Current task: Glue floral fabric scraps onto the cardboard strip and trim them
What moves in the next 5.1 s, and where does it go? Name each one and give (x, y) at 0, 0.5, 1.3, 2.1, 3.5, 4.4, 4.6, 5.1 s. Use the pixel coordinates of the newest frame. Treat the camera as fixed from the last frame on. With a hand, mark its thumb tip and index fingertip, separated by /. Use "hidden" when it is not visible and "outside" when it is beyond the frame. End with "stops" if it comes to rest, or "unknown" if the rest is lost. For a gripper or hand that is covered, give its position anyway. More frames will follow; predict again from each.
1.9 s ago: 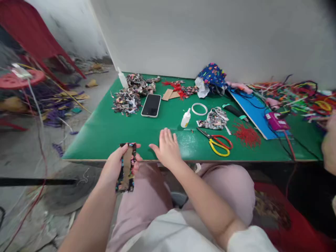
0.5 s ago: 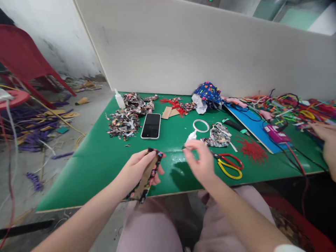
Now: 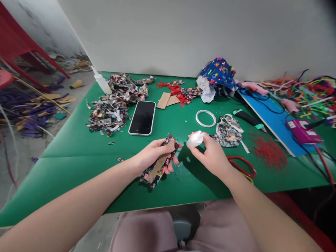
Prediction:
cardboard strip wrapped in floral fabric: (159, 163) (159, 164) (158, 164) (157, 164) (158, 166) (179, 167) stops
white glue bottle with yellow label: (195, 139) (194, 155) (197, 154) (196, 150) (210, 146) (199, 152) (202, 157) (202, 150)
left hand: (178, 145)/(181, 147) (176, 149)/(176, 151) (175, 150)/(174, 152) (173, 148)/(175, 149) (175, 151)/(170, 158) (201, 148)/(199, 147) (202, 145)/(199, 147) (197, 138)/(193, 144)
right hand: (191, 147)/(192, 138) (189, 160)/(191, 151) (190, 158)/(194, 150) (196, 152)/(194, 143) (200, 150)/(205, 139) (196, 167)/(198, 149) (214, 148)/(194, 157) (225, 144)/(196, 148)

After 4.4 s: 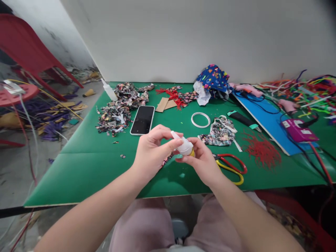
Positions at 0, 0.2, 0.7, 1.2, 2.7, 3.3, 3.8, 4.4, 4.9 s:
cardboard strip wrapped in floral fabric: (165, 161) (165, 161) (165, 161) (165, 161) (165, 161) (165, 161) (174, 164) (163, 154) (157, 177)
white glue bottle with yellow label: (185, 146) (187, 150) (189, 145) (192, 145) (203, 145) (213, 152) (229, 134) (187, 134) (183, 139)
left hand: (182, 141)/(180, 140) (182, 139)/(180, 141) (179, 133)/(176, 139) (181, 130)/(180, 133) (188, 137)/(185, 136) (203, 150)/(198, 154) (182, 157)/(183, 151) (168, 158)/(168, 142) (172, 163)/(166, 153)
right hand: (180, 158)/(185, 144) (196, 142)/(181, 151) (205, 139)/(183, 143) (206, 139)/(186, 145) (187, 153)/(184, 154) (223, 142)/(212, 155) (245, 130)/(231, 135) (182, 140)/(185, 131) (185, 147)/(193, 129)

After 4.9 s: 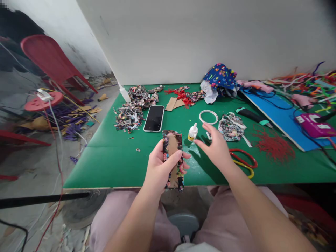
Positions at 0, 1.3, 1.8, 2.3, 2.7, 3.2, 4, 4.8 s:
cardboard strip wrapped in floral fabric: (173, 160) (181, 171) (173, 163) (184, 166) (190, 172) (190, 176) (189, 175) (187, 172)
white glue bottle with yellow label: (193, 133) (193, 133) (202, 116) (205, 122) (208, 128) (198, 133) (195, 135) (198, 135)
left hand: (185, 149)/(179, 143) (194, 159)/(188, 149) (181, 150)/(177, 143) (192, 155)/(189, 148) (199, 162)/(197, 154) (201, 165)/(199, 158) (200, 164)/(197, 158) (197, 163)/(194, 156)
right hand: (195, 141)/(202, 124) (203, 138)/(203, 126) (198, 125)/(198, 114) unknown

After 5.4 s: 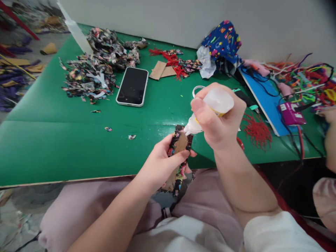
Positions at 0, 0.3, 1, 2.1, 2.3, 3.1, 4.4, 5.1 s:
white glue bottle with yellow label: (209, 111) (207, 114) (207, 116) (218, 115) (218, 114) (211, 116) (205, 119) (207, 121)
right hand: (192, 99)/(196, 113) (189, 101)/(194, 115) (185, 107)/(195, 119) (203, 109)/(205, 118) (201, 108)/(204, 118) (195, 111)/(196, 119) (188, 121)/(190, 119) (189, 126)/(194, 121)

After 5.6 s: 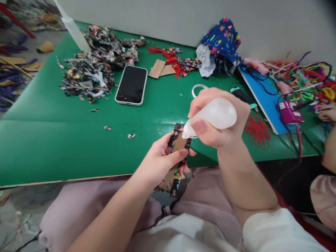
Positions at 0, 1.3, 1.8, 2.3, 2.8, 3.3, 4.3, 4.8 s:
cardboard strip wrapped in floral fabric: (175, 160) (178, 160) (177, 159) (176, 160) (172, 159) (169, 157) (163, 154) (169, 162)
white glue bottle with yellow label: (208, 118) (207, 117) (206, 121) (206, 121) (214, 118) (258, 87) (182, 105) (182, 105)
left hand: (193, 149)/(188, 142) (194, 151)/(189, 142) (195, 151)/(189, 142) (194, 151)/(188, 143) (190, 149)/(186, 141) (187, 145)/(181, 137) (182, 143)/(176, 134) (191, 152)/(184, 148)
right hand: (189, 123)/(194, 119) (187, 118)/(190, 116) (185, 123)/(189, 117) (188, 124)/(190, 120) (195, 118)/(199, 119) (294, 51)/(246, 83) (183, 115)/(193, 89) (210, 122)/(165, 125)

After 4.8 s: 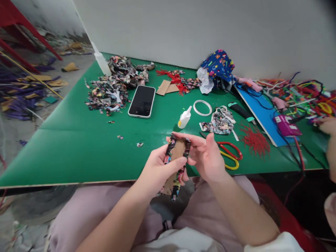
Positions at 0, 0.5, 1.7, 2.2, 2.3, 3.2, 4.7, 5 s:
cardboard strip wrapped in floral fabric: (174, 167) (170, 177) (173, 172) (174, 170) (175, 169) (175, 168) (177, 168) (180, 170)
left hand: (192, 158)/(187, 155) (189, 163)/(189, 168) (190, 165)/(188, 159) (190, 164)/(188, 158) (190, 164)/(189, 158) (191, 163)/(190, 159) (191, 163)/(190, 158) (190, 169)/(194, 163)
right hand: (207, 133)/(171, 135) (200, 163)/(176, 144) (189, 147)/(189, 150) (191, 147)/(190, 151) (191, 145)/(190, 150) (191, 143)/(187, 149) (193, 143)/(186, 140) (188, 145)/(185, 150)

